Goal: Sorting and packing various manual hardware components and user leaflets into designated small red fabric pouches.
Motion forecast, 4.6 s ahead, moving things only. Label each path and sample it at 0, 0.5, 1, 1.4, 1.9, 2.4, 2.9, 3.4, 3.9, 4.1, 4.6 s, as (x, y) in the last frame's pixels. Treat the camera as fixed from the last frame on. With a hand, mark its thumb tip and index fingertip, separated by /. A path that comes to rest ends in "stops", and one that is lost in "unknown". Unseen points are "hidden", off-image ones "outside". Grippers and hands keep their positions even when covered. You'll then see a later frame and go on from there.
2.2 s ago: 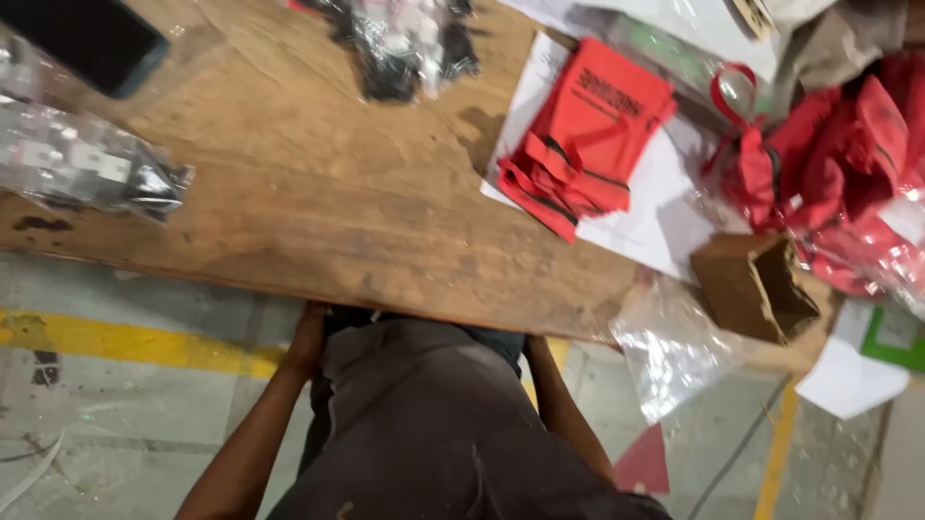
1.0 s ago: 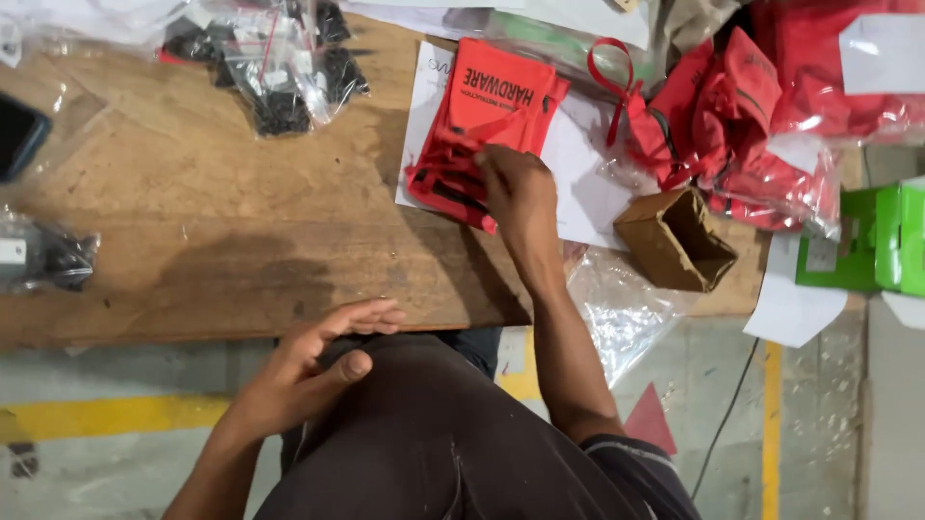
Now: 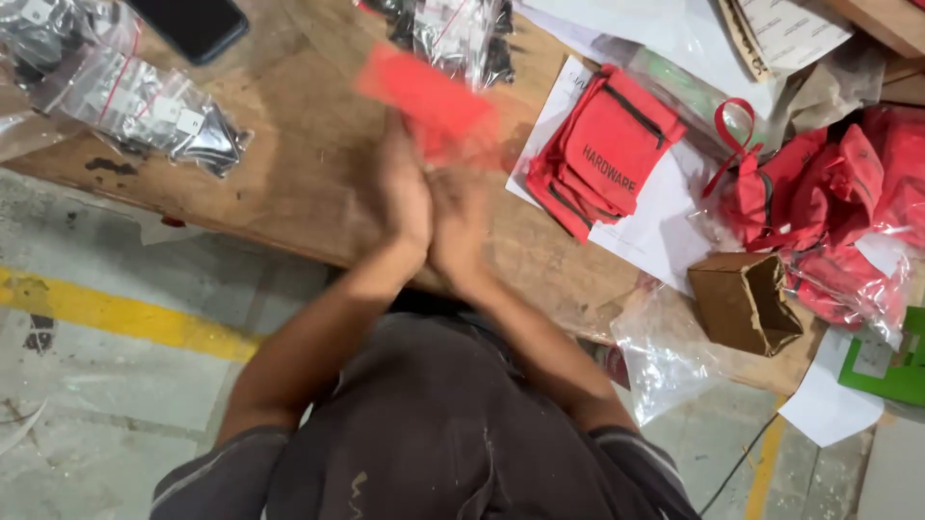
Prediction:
red hardware pouch with assembly instruction print: (429, 104) (381, 123) (350, 149) (343, 147) (325, 146) stops
small clear bag of hardware: hidden hidden hidden hidden hidden hidden (574, 57) (471, 115) (375, 175) (359, 147) (383, 165)
small clear bag of black hardware: hidden hidden hidden hidden hidden hidden hidden (162, 148) (308, 152) (355, 166) (383, 180)
red fabric strap: (561, 182) (435, 184) stops
left hand: (286, 106)/(294, 67) (358, 167)/(328, 121) (354, 186)/(316, 141) (361, 191)/(351, 191) (288, 189)/(291, 160) (325, 212)/(336, 199) (294, 200)/(293, 187) (205, 161)/(127, 135) (294, 148)/(276, 139) (326, 144)/(309, 109) (381, 154)/(349, 106)
right hand: (486, 140)/(480, 125) (403, 233)/(396, 211) (428, 190)/(435, 142) (404, 235)/(388, 215) (482, 193)/(461, 179) (438, 79)/outside (560, 58)/(569, 25) (498, 99)/(496, 62) (395, 148)/(381, 132) (373, 153)/(359, 108) (443, 169)/(448, 96)

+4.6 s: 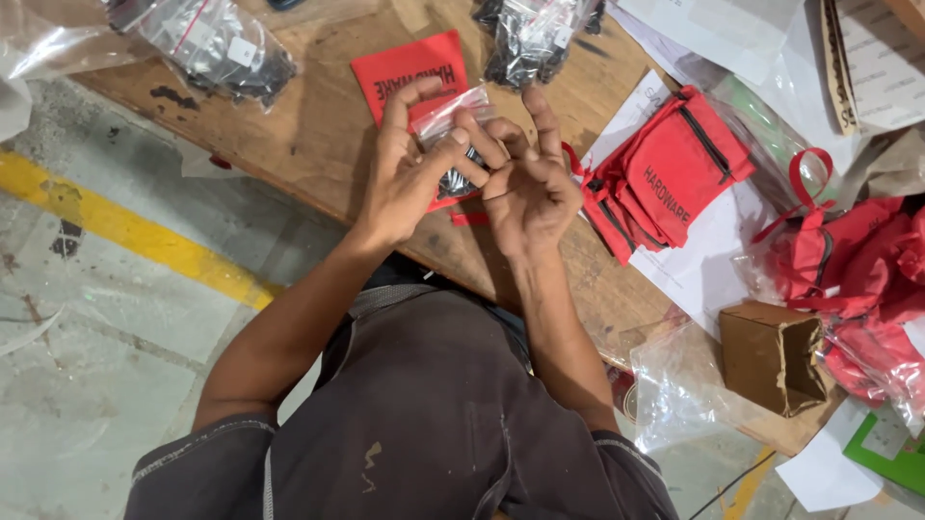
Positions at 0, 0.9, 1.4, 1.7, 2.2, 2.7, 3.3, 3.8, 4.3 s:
red hardware pouch with assembly instruction print: (413, 98) (412, 107) (407, 104) (420, 105) (431, 115) (429, 110) (420, 112) (422, 117) (393, 99)
small clear bag of hardware: (457, 147) (485, 214) (455, 177) (439, 180) (458, 182) hidden hidden hidden hidden
small clear bag of black hardware: (454, 162) (488, 226) (452, 188) (453, 187) (455, 185) hidden hidden hidden hidden
left hand: (460, 136)/(436, 81) (414, 175)/(414, 163) (416, 164)/(407, 158) (429, 152)/(419, 147) (431, 191)/(427, 163) (432, 197)/(420, 183) (448, 214)/(438, 193) (430, 209)/(423, 193) (385, 189)/(354, 147)
right hand: (517, 162)/(536, 90) (495, 203)/(485, 204) (464, 176)/(452, 169) (442, 180)/(441, 174) (456, 192)/(450, 174) (470, 162)/(476, 171) (459, 180)/(460, 131) (516, 61)/(506, 50) unknown

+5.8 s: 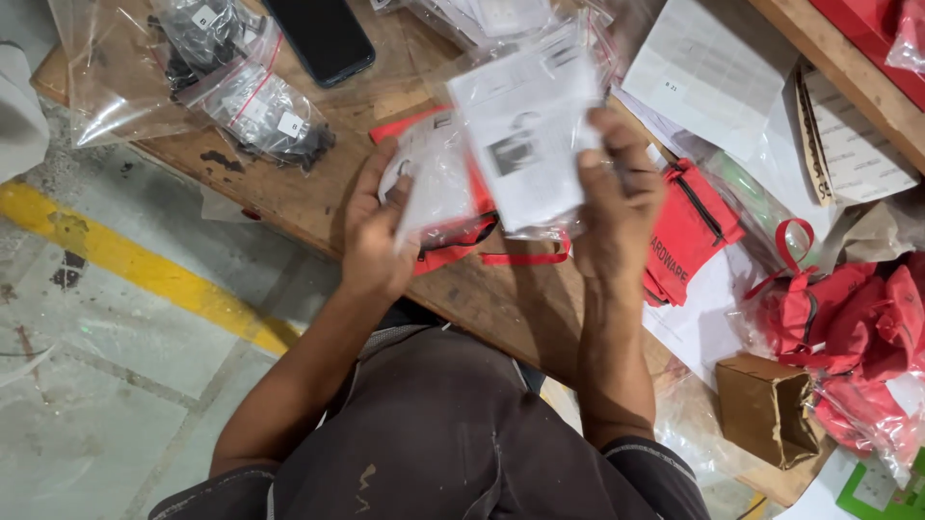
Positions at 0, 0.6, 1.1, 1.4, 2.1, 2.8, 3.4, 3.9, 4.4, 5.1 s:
red hardware pouch with assembly instruction print: (455, 217) (455, 217) (455, 217) (455, 217) (455, 217) (437, 164) (428, 153) (440, 144) (439, 144) (434, 150)
white leaflet in plastic sleeve: (532, 133) (471, 174) (455, 188) (484, 244) (484, 222) (501, 282) (453, 231) (440, 248) (474, 210) (451, 227)
white leaflet in plastic sleeve: (434, 181) (460, 182) (452, 193) (483, 248) (483, 226) (501, 285) (453, 235) (439, 251) (473, 212) (451, 229)
left hand: (406, 185)/(398, 141) (388, 250)/(453, 176) (451, 210)/(460, 187) (446, 221)/(457, 200) (437, 221)/(458, 207) (469, 260)/(465, 228) (439, 189)/(438, 178) (458, 203)/(462, 190) (474, 191)/(475, 174) (452, 211)/(458, 188)
right hand: (575, 156)/(577, 146) (498, 174)/(498, 149) (497, 186)/(503, 164) (512, 204)/(509, 193) (497, 249)/(504, 228) (493, 292)/(492, 259) (467, 234)/(477, 220) (457, 236)/(454, 202) (474, 202)/(488, 180) (456, 207)/(456, 201)

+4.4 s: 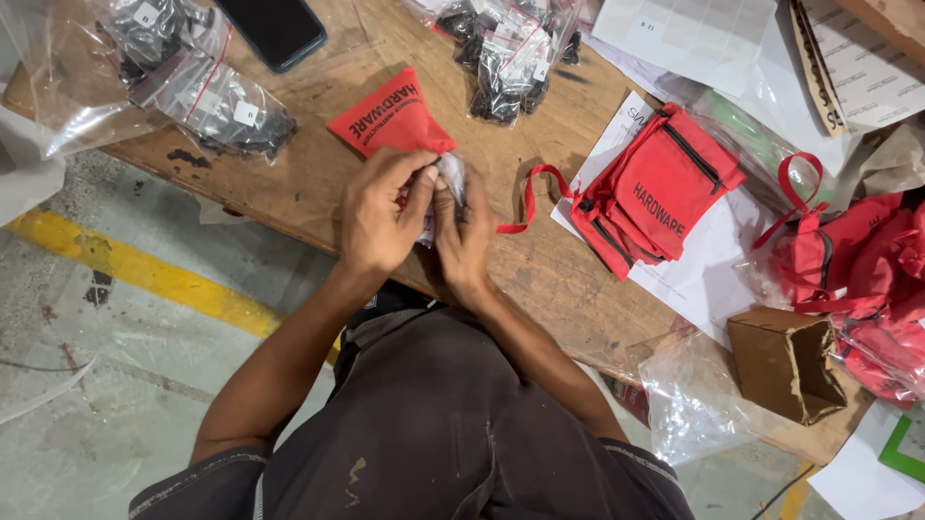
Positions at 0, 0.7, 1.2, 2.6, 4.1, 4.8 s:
red hardware pouch with assembly instruction print: (393, 127) (390, 134) (387, 131) (407, 141) (415, 160) (403, 157)
white leaflet in plastic sleeve: (444, 191) (429, 211) (437, 205) (471, 203) hidden hidden
white leaflet in plastic sleeve: (444, 194) (429, 214) (437, 208) (471, 206) hidden hidden
left hand: (432, 170)/(431, 152) (418, 194)/(418, 169) (418, 190)/(414, 167) (436, 188)/(439, 173) (436, 244)/(426, 205) (397, 245)/(390, 211)
right hand: (442, 182)/(455, 159) (430, 191)/(430, 184) (435, 191)/(436, 182) (456, 206)/(486, 175) (455, 198)/(454, 202) (406, 249)/(415, 226)

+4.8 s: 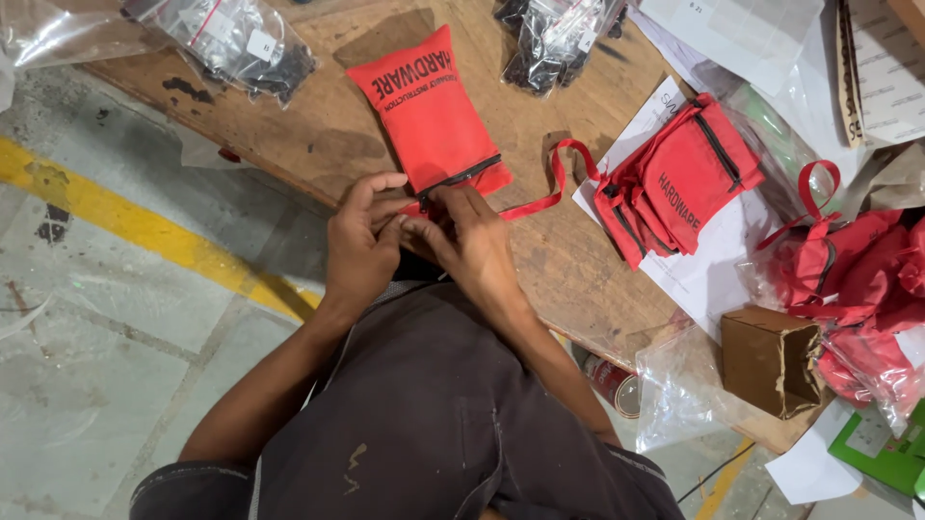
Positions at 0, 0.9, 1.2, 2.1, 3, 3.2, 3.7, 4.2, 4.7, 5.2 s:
red hardware pouch with assembly instruction print: (431, 118) (418, 131) (444, 136) hidden (903, 269) stops
left hand: (408, 214)/(403, 176) (393, 200)/(367, 159) (424, 210)/(406, 151) (472, 233)/(477, 203) (467, 215)/(471, 200) (458, 211)/(478, 194) (453, 217)/(458, 204) (460, 225)/(468, 210) (473, 220)/(485, 208) (475, 220)/(485, 212)
right hand: (419, 219)/(430, 195) (480, 168)/(508, 128) (465, 158)/(495, 113) outside outside (678, 256)/(685, 194) outside outside (733, 119)/(741, 92) (646, 228)/(680, 197)

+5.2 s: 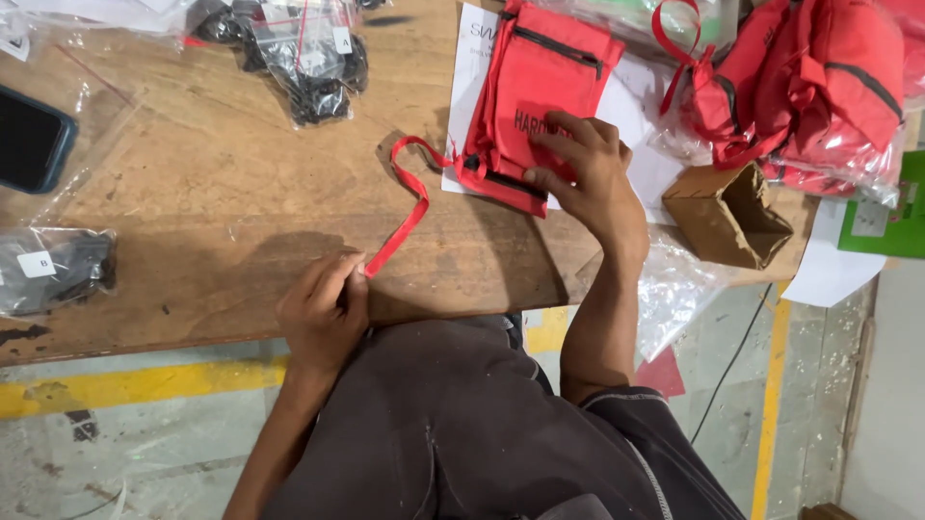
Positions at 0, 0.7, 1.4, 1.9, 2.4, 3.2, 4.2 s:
red hardware zipper pouch: (549, 98) (263, 230) (233, 200) (220, 214) (248, 197) (244, 134) (212, 220)
left hand: (355, 266)/(357, 255) (312, 244)/(291, 212) (283, 277)/(205, 237) (253, 263)/(197, 240) (195, 274)/(110, 258) (140, 211)/(155, 144) (188, 228)/(70, 225)
right hand: (532, 173)/(545, 126) (390, 210)/(372, 190) (332, 210)/(333, 190) (322, 203)/(331, 167) (311, 200)/(313, 167) (339, 113)/(321, 100) (331, 164)/(334, 132)

